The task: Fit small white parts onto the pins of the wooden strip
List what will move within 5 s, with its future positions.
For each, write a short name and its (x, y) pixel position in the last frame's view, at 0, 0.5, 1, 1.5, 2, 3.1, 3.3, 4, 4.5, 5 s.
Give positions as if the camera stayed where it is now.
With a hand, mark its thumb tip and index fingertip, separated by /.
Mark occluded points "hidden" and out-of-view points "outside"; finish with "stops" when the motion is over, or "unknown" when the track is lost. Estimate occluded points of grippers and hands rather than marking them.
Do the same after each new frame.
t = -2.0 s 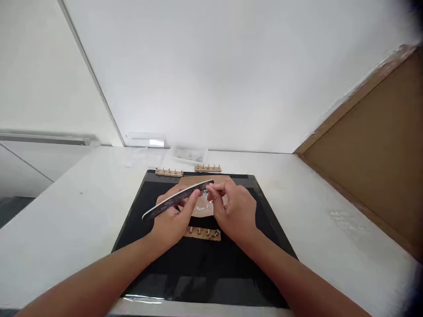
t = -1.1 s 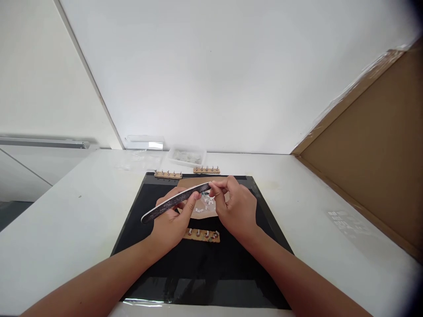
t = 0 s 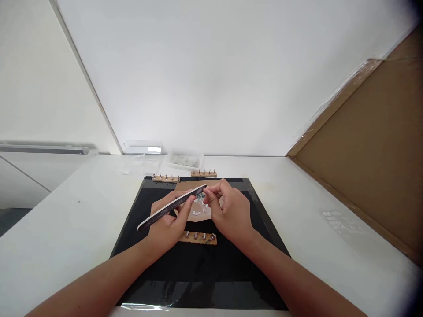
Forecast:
black nail file: (172, 205) (171, 204) (171, 204) (173, 203) (174, 206) (171, 200) (171, 200) (168, 197) (170, 197) (175, 204)
small white part: (204, 189) (204, 189) (204, 189) (202, 191) (199, 192) (204, 187) (210, 181) (207, 184) (204, 187) (202, 191)
left hand: (191, 198)/(193, 195) (192, 198)/(193, 194) (191, 197)/(192, 195) (192, 197)/(193, 195) (195, 199)/(197, 197) (191, 194)/(190, 185) (190, 194)/(189, 185) (188, 189)/(188, 190) (190, 189)/(189, 186) (196, 196)/(197, 192)
right hand: (206, 188)/(209, 197) (206, 189)/(209, 197) (207, 188)/(209, 196) (205, 190)/(207, 197) (203, 192)/(205, 198) (207, 189)/(208, 188) (211, 186)/(212, 183) (209, 186)/(209, 186) (206, 188)/(207, 189) (205, 190)/(205, 194)

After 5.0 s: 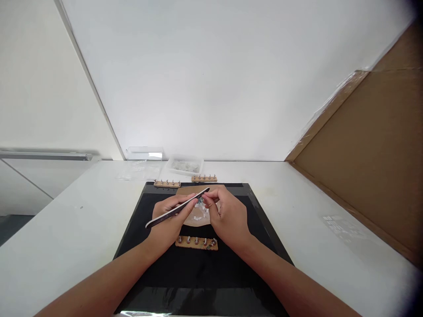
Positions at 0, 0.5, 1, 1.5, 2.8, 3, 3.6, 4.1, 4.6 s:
black nail file: (176, 209) (180, 213) (179, 215) (179, 216) (177, 215) (174, 208) (179, 213) (179, 217) (178, 212)
small white part: (202, 195) (201, 198) (203, 195) (207, 190) (205, 194) (209, 187) (207, 191) (202, 198) (205, 195)
right hand: (206, 195)/(206, 199) (205, 197)/(205, 204) (207, 194)/(206, 199) (209, 190)/(211, 195) (208, 192)/(211, 199) (212, 188)/(215, 193) (210, 191)/(213, 199) (207, 194)/(210, 202) (207, 195)/(210, 203)

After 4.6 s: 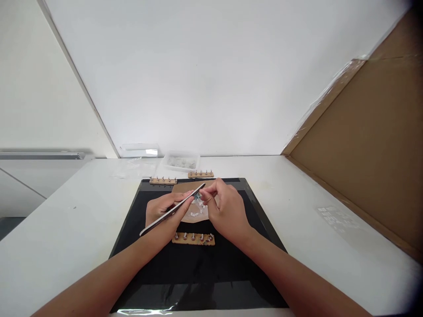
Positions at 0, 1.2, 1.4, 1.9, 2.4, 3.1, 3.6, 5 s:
black nail file: (172, 210) (172, 211) (172, 211) (173, 209) (173, 204) (174, 202) (175, 204) (169, 192)
small white part: (200, 191) (198, 194) (200, 192) (201, 189) (209, 180) hidden hidden hidden
left hand: (191, 198)/(193, 197) (192, 200)/(195, 197) (191, 199)/(194, 196) (191, 198)/(193, 194) (188, 195)/(189, 189) (187, 194)/(187, 196) (188, 197)/(188, 199) (176, 182)/(157, 177)
right hand: (202, 191)/(206, 199) (202, 191)/(205, 199) (203, 189)/(206, 197) (203, 189)/(206, 196) (210, 181)/(214, 182) (205, 203)/(212, 226) (201, 210)/(213, 232) (207, 189)/(203, 188)

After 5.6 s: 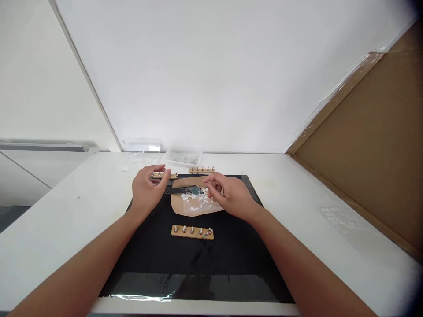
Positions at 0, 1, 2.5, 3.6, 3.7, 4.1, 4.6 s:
left hand: (169, 170)/(165, 166) (180, 186)/(195, 179) (190, 197)/(196, 193) (196, 210)/(201, 204) (196, 209)/(199, 202) (197, 208)/(191, 202) (197, 210)/(179, 205)
right hand: (209, 185)/(205, 184) (206, 190)/(207, 189) (200, 195)/(209, 196) (191, 221)/(209, 204) (191, 223)/(206, 202) (191, 225)/(199, 203) (190, 225)/(194, 205)

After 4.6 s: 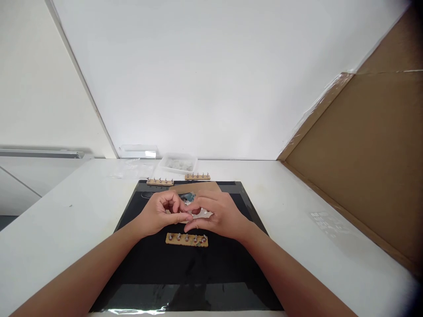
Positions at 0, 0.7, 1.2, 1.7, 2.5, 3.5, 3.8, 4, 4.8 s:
decorated artificial nail tip: (171, 236) (171, 236) (171, 236) (169, 236) (173, 242) (186, 204) (186, 201) stops
left hand: (191, 217)/(173, 213) (164, 242)/(167, 231) (170, 244)/(174, 239) (167, 237)/(171, 240) (173, 245)/(175, 247) (184, 205)/(184, 204) (184, 201)/(187, 200) (186, 202)/(191, 203) (187, 202)/(190, 205)
right hand: (185, 233)/(188, 212) (191, 212)/(193, 198) (190, 214)/(193, 199) (190, 216)/(192, 202) (187, 223)/(190, 208) (196, 195)/(188, 194) (195, 197)/(197, 193) (194, 201)/(201, 199) (192, 201)/(195, 202)

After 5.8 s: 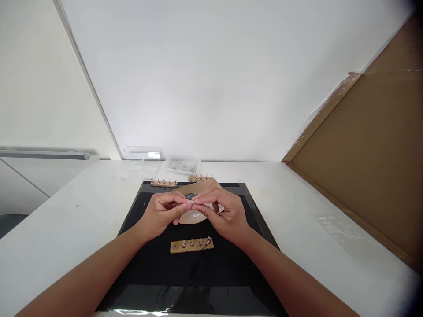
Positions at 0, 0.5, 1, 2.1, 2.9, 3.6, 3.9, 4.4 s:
small white part: (193, 203) hidden hidden hidden hidden (193, 204) (198, 187) (197, 185)
left hand: (191, 207)/(191, 206) (191, 208)/(192, 209) (190, 211)/(190, 210) (191, 210)/(189, 210) (192, 211)/(185, 213) (190, 210)/(183, 209) (189, 204)/(190, 199) (190, 201)/(191, 199)
right hand: (195, 207)/(196, 206) (197, 206)/(193, 203) (195, 208)/(193, 207) (199, 208)/(194, 212) (197, 208)/(195, 211) (195, 206)/(195, 200) (202, 189)/(200, 189) (201, 188)/(197, 185)

